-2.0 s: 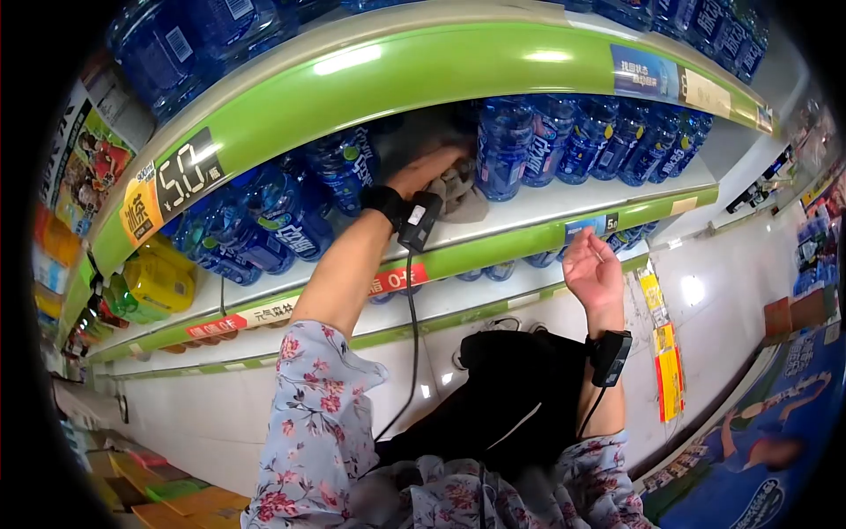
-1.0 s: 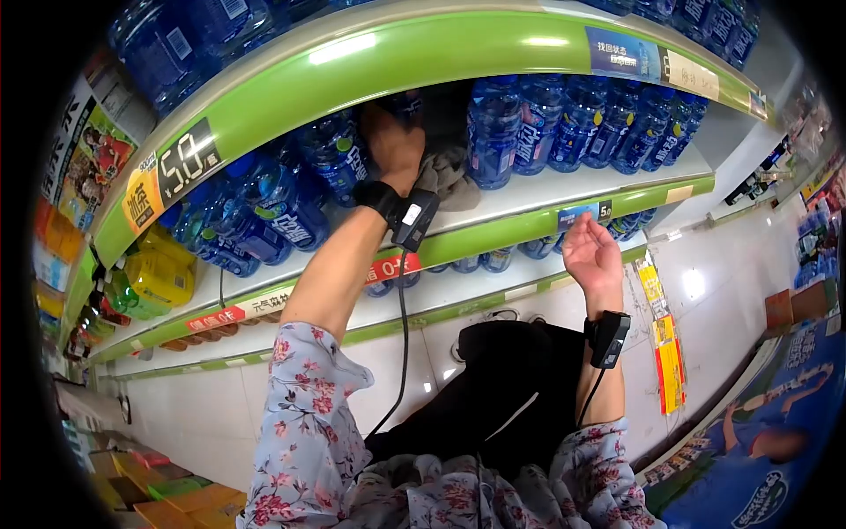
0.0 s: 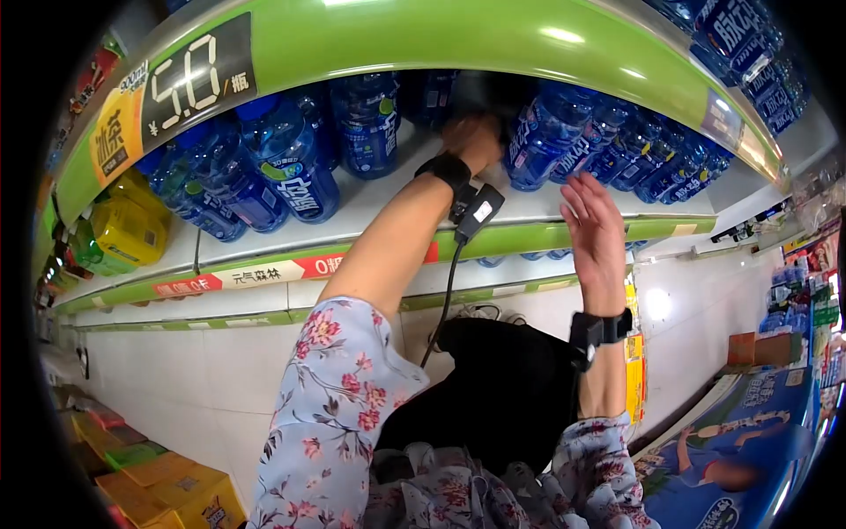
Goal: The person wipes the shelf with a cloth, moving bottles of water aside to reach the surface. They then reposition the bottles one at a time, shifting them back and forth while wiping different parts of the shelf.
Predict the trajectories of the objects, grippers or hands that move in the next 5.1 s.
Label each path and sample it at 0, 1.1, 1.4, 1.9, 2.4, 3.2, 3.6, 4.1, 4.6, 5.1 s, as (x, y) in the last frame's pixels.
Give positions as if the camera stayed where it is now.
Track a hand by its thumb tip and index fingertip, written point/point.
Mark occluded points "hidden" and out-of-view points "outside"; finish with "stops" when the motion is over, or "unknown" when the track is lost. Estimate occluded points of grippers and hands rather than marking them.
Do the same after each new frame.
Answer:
gray cloth: (486, 167) (453, 149) (461, 132) (474, 107) hidden hidden (486, 117) (477, 121) (492, 136) (511, 157)
blue drink bottle: (543, 136) (543, 136) (543, 136) (543, 136) (543, 136) (543, 136) (541, 142) (546, 150) (576, 158) (435, 114)
left hand: (497, 144)/(491, 129) (492, 135)/(489, 130) (501, 105)/(494, 94) (500, 131)/(501, 121) (504, 113)/(502, 102) (508, 117)/(503, 102) (504, 128)/(503, 125) (510, 111)/(514, 116) (484, 118)/(487, 109) (424, 156)/(403, 134)
right hand: (588, 191)/(586, 177) (534, 171)/(550, 164) (535, 170)/(551, 164) (537, 170)/(553, 165) (536, 172)/(553, 166) (537, 175)/(554, 166) (524, 176)/(548, 164) (515, 181)/(532, 163) (511, 200)/(526, 177) (417, 145)/(438, 124)

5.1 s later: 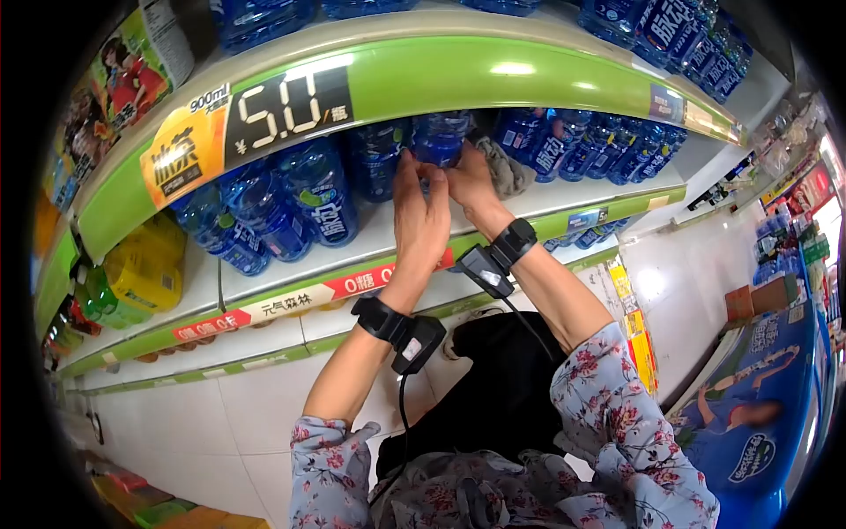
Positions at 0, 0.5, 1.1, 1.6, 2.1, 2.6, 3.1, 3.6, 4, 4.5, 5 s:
gray cloth: (504, 167) (504, 167) (494, 165) (485, 159) (477, 154) (500, 183) (522, 210) (528, 190) (527, 182) (516, 181) (517, 184)
blue drink bottle: (520, 135) (520, 135) (520, 135) (520, 135) (520, 135) (520, 135) (520, 135) (523, 120) (518, 118) (495, 110) (508, 121)
left hand: (439, 173)/(413, 157) (450, 187)/(430, 160) (498, 151)/(483, 143) (477, 104)/(475, 91) (483, 120)/(477, 116) (506, 178)/(486, 155) (532, 188)/(519, 171) (538, 131)/(516, 96) (536, 125)/(512, 97) (512, 128)/(480, 100) (516, 139)/(511, 96)
right hand: (424, 166)/(437, 146) (435, 164)/(444, 145) (558, 191)/(559, 180) (569, 182)/(563, 175) (565, 179)/(567, 171) (560, 179)/(559, 170) (537, 179)/(536, 168) (518, 208)/(531, 177) (519, 196)/(537, 163) (512, 193)/(522, 169) (515, 194)/(526, 171)

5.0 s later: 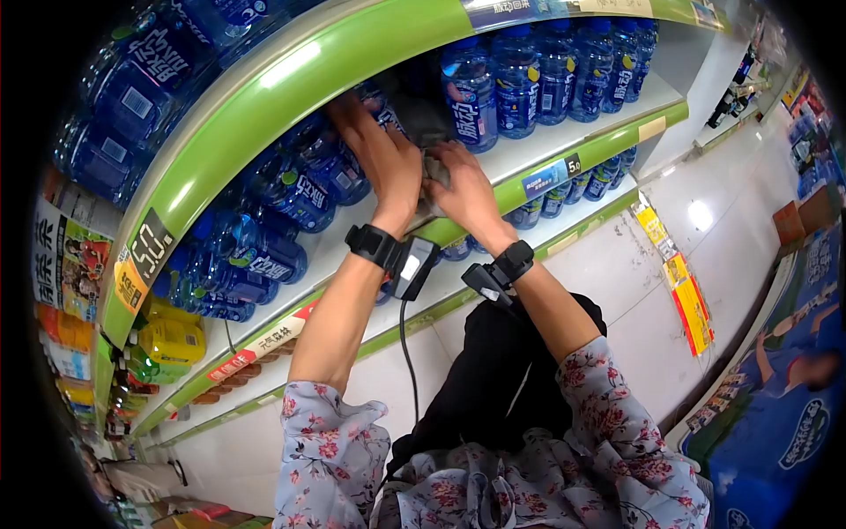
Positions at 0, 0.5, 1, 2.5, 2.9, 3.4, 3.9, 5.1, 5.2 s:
gray cloth: (432, 169) (424, 177) (438, 167) (424, 119) (444, 139) (453, 136) (417, 138) stops
blue drink bottle: (378, 116) (351, 108) (362, 133) stops
blue drink bottle: (469, 98) (469, 98) (469, 98) (469, 98) (489, 110) (510, 113) (480, 114) (330, 187) (330, 187)
left hand: (397, 129)/(361, 93) (395, 137)/(405, 132) (438, 186)/(434, 152) (443, 115)/(443, 111) (454, 154)/(453, 136) (454, 122)/(446, 119) (445, 142)/(432, 114) (395, 215)/(363, 173) (440, 174)/(417, 133)
right hand: (432, 181)/(439, 152) (436, 181)/(439, 154) (444, 179)/(443, 151) (492, 144)/(493, 126) (478, 152)/(507, 122) (481, 153)/(508, 131) (454, 166)/(473, 139) (418, 168)/(422, 150) (472, 148)/(468, 138)

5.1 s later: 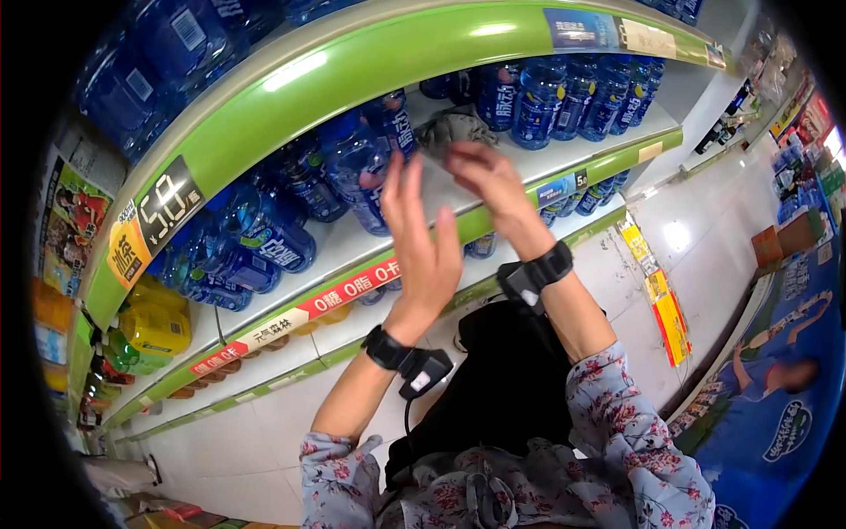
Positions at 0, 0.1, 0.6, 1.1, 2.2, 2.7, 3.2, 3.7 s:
gray cloth: (453, 134) (453, 134) (474, 152) (469, 146) (431, 117) (461, 140) (462, 141) (449, 135)
left hand: (447, 205)/(420, 160) (483, 173)/(465, 130) (491, 140)/(470, 128) (476, 135)/(461, 129) (463, 110)/(445, 105) (480, 131)/(465, 118) (485, 138)/(472, 121) (460, 137)/(455, 128)
right hand: (456, 165)/(455, 149) (505, 153)/(498, 143) (572, 151)/(563, 146) (563, 164)/(554, 157) (598, 163)/(587, 154) (601, 169)/(591, 160) (640, 199)/(634, 191) (682, 201)/(673, 193)

